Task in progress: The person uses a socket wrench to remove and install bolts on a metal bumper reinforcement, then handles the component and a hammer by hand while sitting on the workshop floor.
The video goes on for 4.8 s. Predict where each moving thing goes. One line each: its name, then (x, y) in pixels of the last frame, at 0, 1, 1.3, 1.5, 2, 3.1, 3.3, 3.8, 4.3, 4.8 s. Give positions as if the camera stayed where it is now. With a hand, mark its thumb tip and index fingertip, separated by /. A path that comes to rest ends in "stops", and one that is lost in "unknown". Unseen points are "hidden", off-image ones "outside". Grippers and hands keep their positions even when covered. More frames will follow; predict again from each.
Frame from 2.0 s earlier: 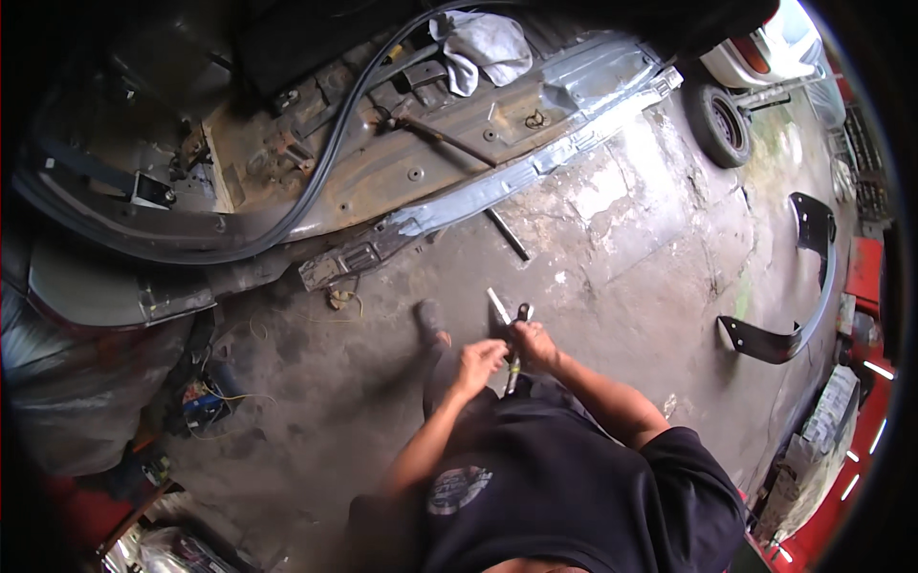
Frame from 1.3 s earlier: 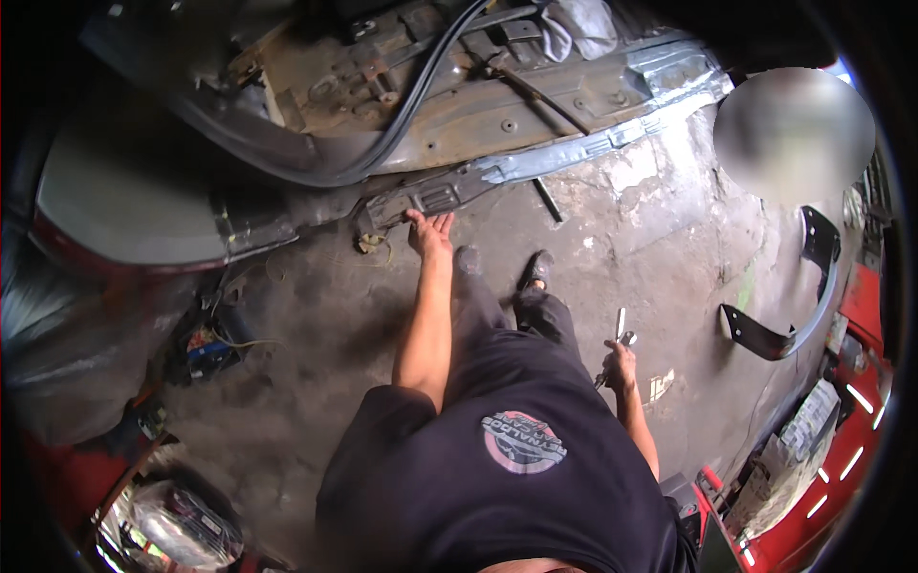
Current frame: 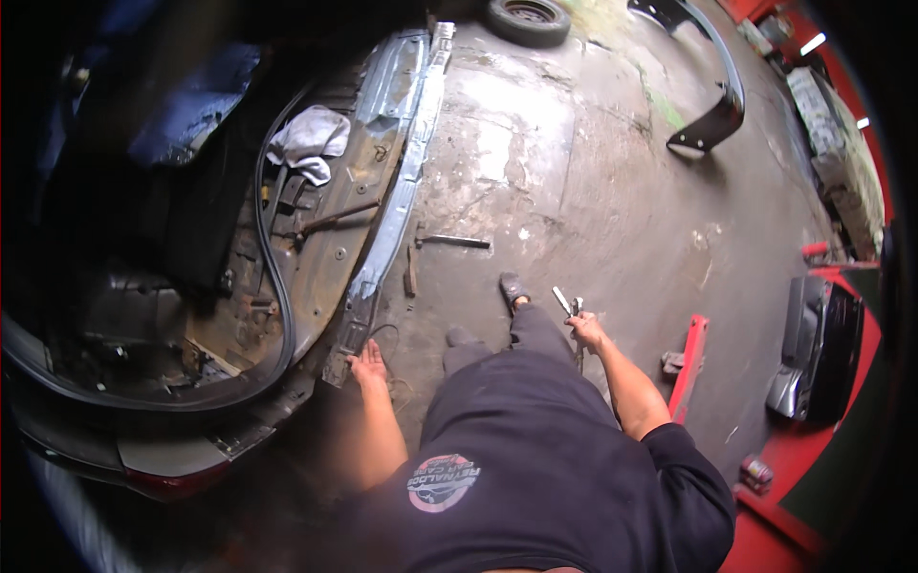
ratchet wrench with yellow-taped handle: (579, 332) (561, 281) (541, 250) (609, 196) (599, 126) (543, 57) (541, 61) (534, 71) (512, 71) (487, 87)
chrome socket extension bar: (564, 304) (538, 259) (524, 239) (525, 209) (540, 138) (518, 78) (513, 76) (503, 74) (480, 83) (463, 81)
left hand: (340, 357)/(360, 347) (449, 297)/(449, 294) (519, 228)/(517, 224) (506, 182)/(507, 182) (517, 118)/(514, 119) (494, 95)/(491, 98) (494, 88)/(487, 90) (587, 126)/(580, 131) (583, 125)/(586, 131) (464, 118)/(456, 118)
right hand: (565, 319)/(569, 325) (556, 284)/(555, 293) (543, 259)/(543, 271) (603, 198)/(591, 192) (606, 126)/(594, 125) (540, 55)/(527, 63) (539, 59)/(530, 67) (531, 73)/(528, 76) (509, 75)/(510, 77) (484, 87)/(481, 91)

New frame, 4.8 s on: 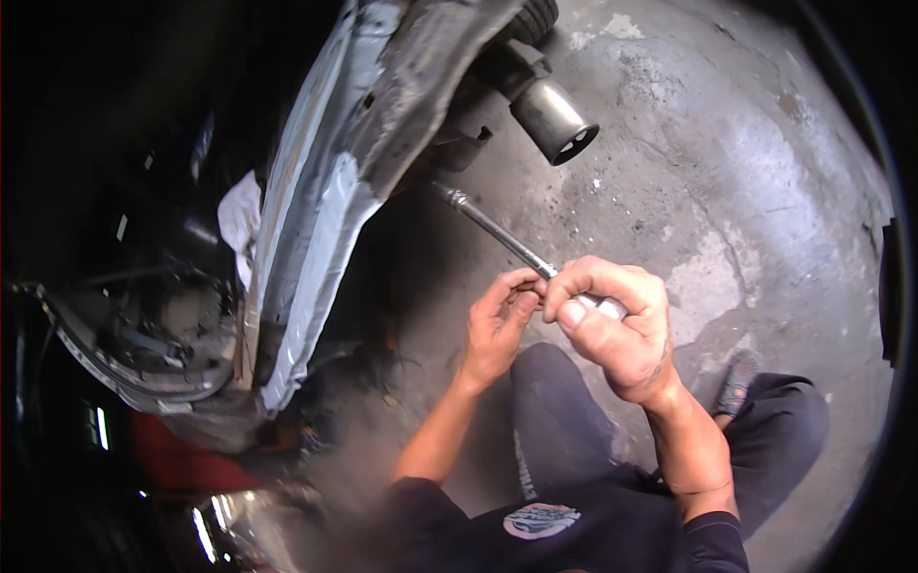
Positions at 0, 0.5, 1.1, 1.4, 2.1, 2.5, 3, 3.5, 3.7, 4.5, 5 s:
ratchet wrench with yellow-taped handle: (602, 307) (550, 307) (454, 356) (523, 320) (549, 298) (581, 239) (615, 225) (632, 219) (495, 320) (456, 256) (559, 284)
chrome socket extension bar: (498, 233) (484, 235) (425, 232) (438, 218) (435, 211) (505, 167) (532, 151) (544, 150) (474, 174) (496, 184) (493, 192)
left hand: (542, 300)/(540, 277) (526, 338)/(525, 306) (482, 370)/(453, 334) (539, 340)/(532, 320) (590, 304)/(583, 278) (561, 207)/(589, 181) (528, 137)/(553, 169) (523, 130)/(563, 158) (509, 130)/(539, 146) (466, 174)/(503, 170) (454, 174)/(477, 165)
right hand: (566, 315)/(557, 312) (517, 311)/(498, 307) (512, 231)/(438, 237) (507, 247)/(490, 267) (490, 257)/(502, 259) (560, 269)/(481, 196) (593, 226)/(598, 160) (598, 179)/(599, 64) (507, 301)/(462, 272) (488, 310)/(441, 250) (536, 363)/(536, 299)

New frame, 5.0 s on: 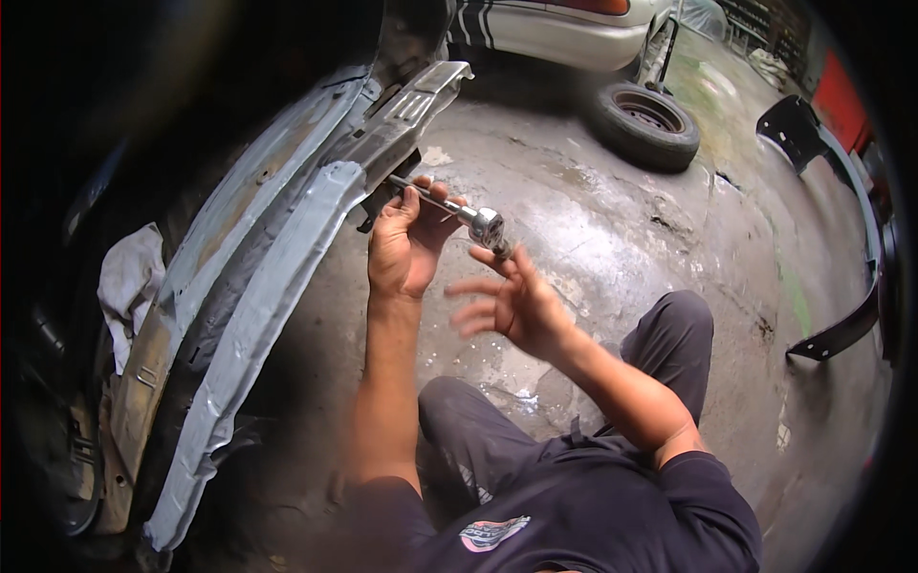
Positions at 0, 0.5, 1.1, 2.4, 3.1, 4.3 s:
ratchet wrench with yellow-taped handle: (492, 235) (493, 138) (490, 228) (383, 284) (502, 135) hidden
chrome socket extension bar: (433, 199) (429, 199) (428, 199) (419, 198) (441, 191) (389, 196)
left hand: (407, 189)/(425, 182) (404, 193)/(421, 182) (402, 186)/(421, 175) (386, 186)/(405, 179) (402, 184)/(428, 178) (375, 188)/(402, 196)
right hand: (500, 283)/(464, 277) (483, 221)/(478, 147) (508, 232)/(457, 246) (469, 241)/(434, 210) (493, 225)/(474, 183) (450, 268)/(448, 242)

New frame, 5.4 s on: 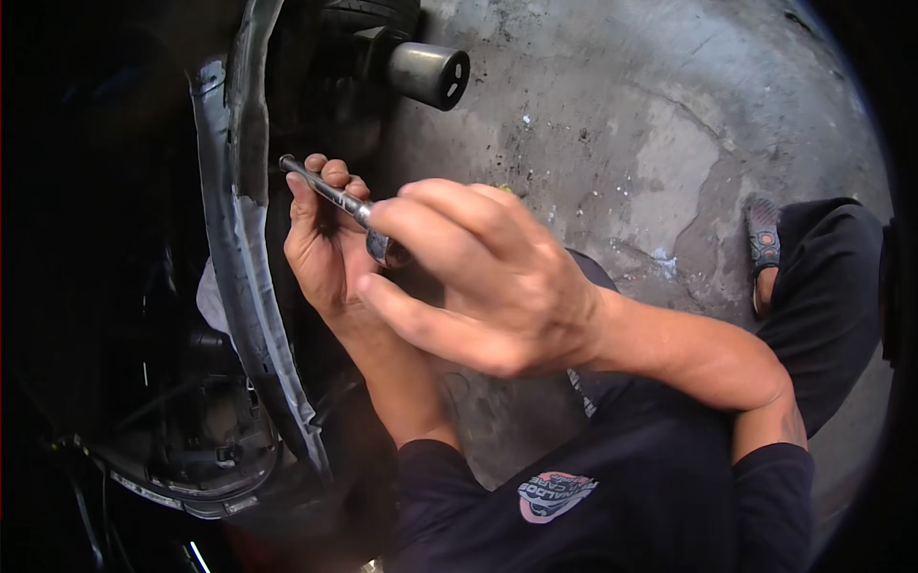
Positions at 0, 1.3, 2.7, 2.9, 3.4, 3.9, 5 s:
ratchet wrench with yellow-taped handle: (387, 246) (472, 173) (554, 64) (550, 21) (594, 35) (576, 41) (597, 20)
chrome socket extension bar: (330, 192) (327, 202) (421, 129) (435, 115) (548, 132) (548, 134) (562, 105)
left hand: (283, 180)/(309, 159) (288, 193)/(304, 165) (321, 161)/(288, 169) (318, 162)/(280, 174) (326, 152)/(299, 153) (314, 131)/(279, 139) (614, 208)/(611, 209)
right hand: (425, 293)/(408, 270) (410, 201)/(405, 208) (513, 158)/(485, 132) (536, 117)/(510, 104) (610, 97)/(589, 95) (600, 98)/(583, 101) (619, 88)/(607, 88)

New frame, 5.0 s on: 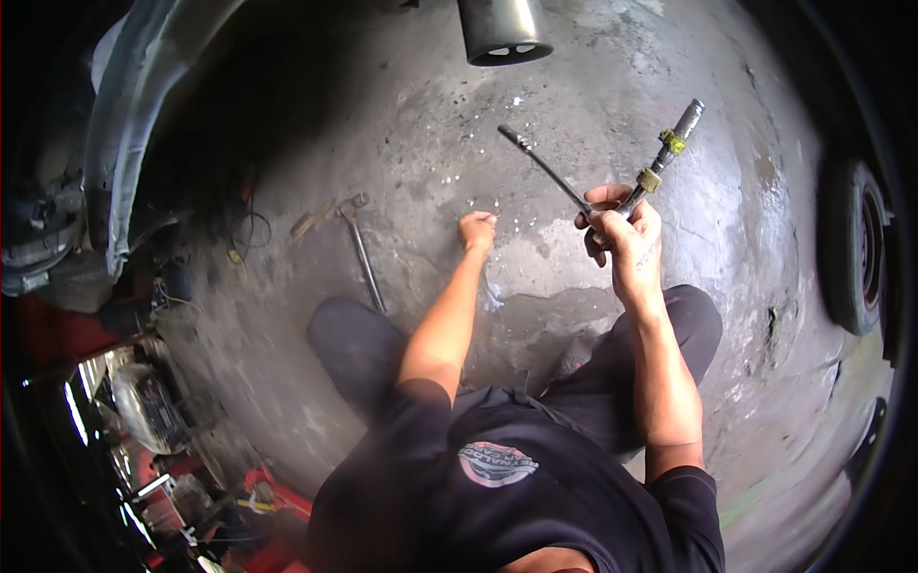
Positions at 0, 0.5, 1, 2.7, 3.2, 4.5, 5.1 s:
ratchet wrench with yellow-taped handle: (656, 169) (749, 241) (793, 176) outside (519, 78) (657, 141) (669, 134)
chrome socket extension bar: (545, 169) (575, 70) (658, 14) hidden (598, 12) hidden hidden
left hand: (493, 225)/(491, 223) (493, 154)/(491, 136) (496, 133)/(507, 91) unknown
right hand: (597, 219)/(590, 201) (631, 236)/(630, 197) (678, 166)/(682, 117) outside (606, 27)/outside unknown

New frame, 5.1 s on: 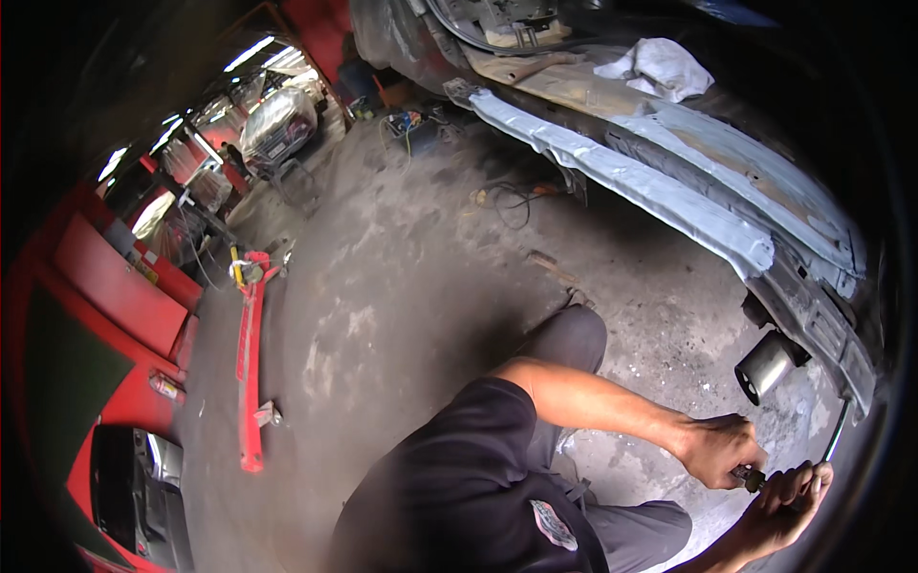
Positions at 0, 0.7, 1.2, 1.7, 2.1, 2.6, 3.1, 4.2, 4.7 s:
ratchet wrench with yellow-taped handle: (755, 480) (756, 493) (755, 499) (755, 501) (759, 525) (799, 484) (776, 517) (768, 439) (777, 504)
chrome socket extension bar: (835, 433) (838, 444) (841, 443) (840, 433) (841, 439) (831, 433) (820, 444) stops
left hand: (738, 485)/(740, 480) (737, 493)/(745, 491) (733, 499)/(747, 494) (736, 508)/(752, 500) (746, 543)/(763, 537) (824, 437)/(825, 466) (828, 439)/(814, 465) (832, 432)/(822, 451) (836, 419)/(831, 441)
right hand: (816, 484)/(816, 471) (805, 475)/(804, 481) (817, 497)/(812, 502) (819, 489)/(812, 493) (806, 491)/(800, 494) (795, 463)/(843, 430) (765, 528)/(753, 495) (776, 498)/(788, 451) (768, 518)/(788, 495)

